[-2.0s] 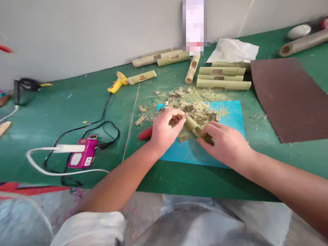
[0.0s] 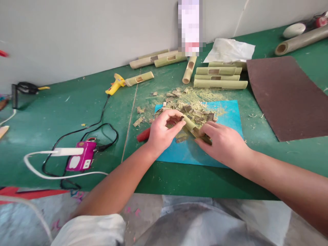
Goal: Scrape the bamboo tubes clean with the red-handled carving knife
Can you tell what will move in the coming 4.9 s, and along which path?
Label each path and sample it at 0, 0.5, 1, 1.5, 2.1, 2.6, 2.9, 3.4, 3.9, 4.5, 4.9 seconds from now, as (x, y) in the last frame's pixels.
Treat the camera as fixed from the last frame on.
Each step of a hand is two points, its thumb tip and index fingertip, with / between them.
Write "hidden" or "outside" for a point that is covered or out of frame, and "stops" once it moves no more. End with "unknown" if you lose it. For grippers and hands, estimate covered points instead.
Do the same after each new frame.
small dark sandpaper piece: (173, 121) (169, 119) (175, 122) (174, 124) (180, 127) (181, 129) (180, 127) (178, 123) (175, 118) (177, 128) (175, 123)
left hand: (183, 122)/(182, 116) (181, 119)/(179, 116) (183, 120)/(183, 120) (183, 122)/(184, 119) (185, 122)/(184, 125) (187, 123)/(185, 126) (187, 123)/(186, 125) (187, 121)/(186, 124) (184, 119)/(184, 121) (186, 125)/(188, 124) (180, 120)/(182, 117)

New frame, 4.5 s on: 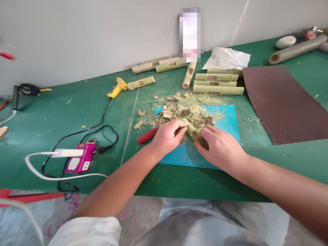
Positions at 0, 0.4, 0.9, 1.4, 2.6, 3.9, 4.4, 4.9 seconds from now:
small dark sandpaper piece: (177, 131) (175, 125) (175, 127) (173, 126) (174, 127) (170, 122) (175, 128) (175, 128)
left hand: (185, 128)/(188, 127) (180, 123)/(182, 121) (181, 124)/(182, 122) (179, 123)/(180, 123) (183, 124)/(184, 122) (178, 121)/(179, 121) (183, 125)/(183, 124) (184, 126)/(185, 123)

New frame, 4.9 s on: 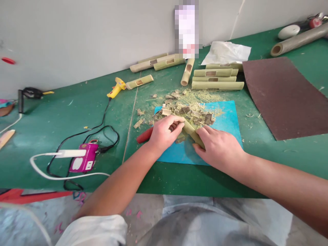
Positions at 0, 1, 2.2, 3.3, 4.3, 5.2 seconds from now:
left hand: (182, 124)/(184, 121) (181, 122)/(181, 115) (186, 127)/(186, 130) (184, 126)/(184, 130) (183, 126)/(186, 120) (181, 124)/(183, 121)

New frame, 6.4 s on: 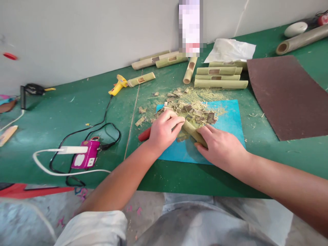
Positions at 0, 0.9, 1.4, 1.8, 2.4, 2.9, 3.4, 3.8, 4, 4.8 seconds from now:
left hand: (182, 121)/(185, 122) (187, 126)/(186, 122) (189, 127)/(189, 127) (188, 128)/(188, 128) (189, 129)/(190, 128) (190, 130)/(189, 131) (189, 130)/(189, 129) (188, 128)/(188, 127) (192, 133)/(193, 131) (187, 128)/(187, 129)

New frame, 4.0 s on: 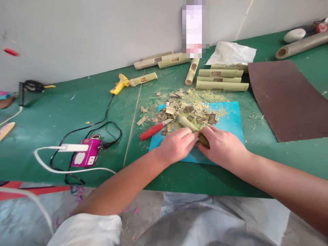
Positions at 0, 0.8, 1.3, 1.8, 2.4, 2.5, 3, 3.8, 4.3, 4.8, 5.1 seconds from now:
left hand: (193, 133)/(194, 131) (189, 128)/(189, 129) (188, 127)/(188, 126) (189, 126)/(187, 129) (192, 130)/(190, 131) (190, 128)/(188, 128) (192, 132)/(190, 132) (193, 133)/(192, 132) (191, 130)/(191, 127) (189, 126)/(189, 124) (191, 129)/(191, 126)

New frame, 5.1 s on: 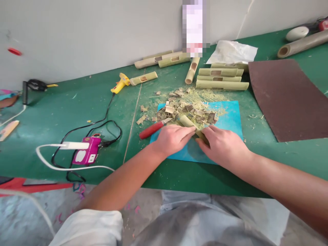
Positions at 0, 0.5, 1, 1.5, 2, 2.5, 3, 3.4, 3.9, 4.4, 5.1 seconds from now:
left hand: (190, 128)/(190, 125) (193, 132)/(194, 128) (187, 122)/(188, 122) (195, 132)/(194, 131) (195, 128)/(193, 127) (193, 132)/(197, 128) (194, 133)/(197, 129) (185, 125)/(188, 121) (192, 133)/(194, 130) stops

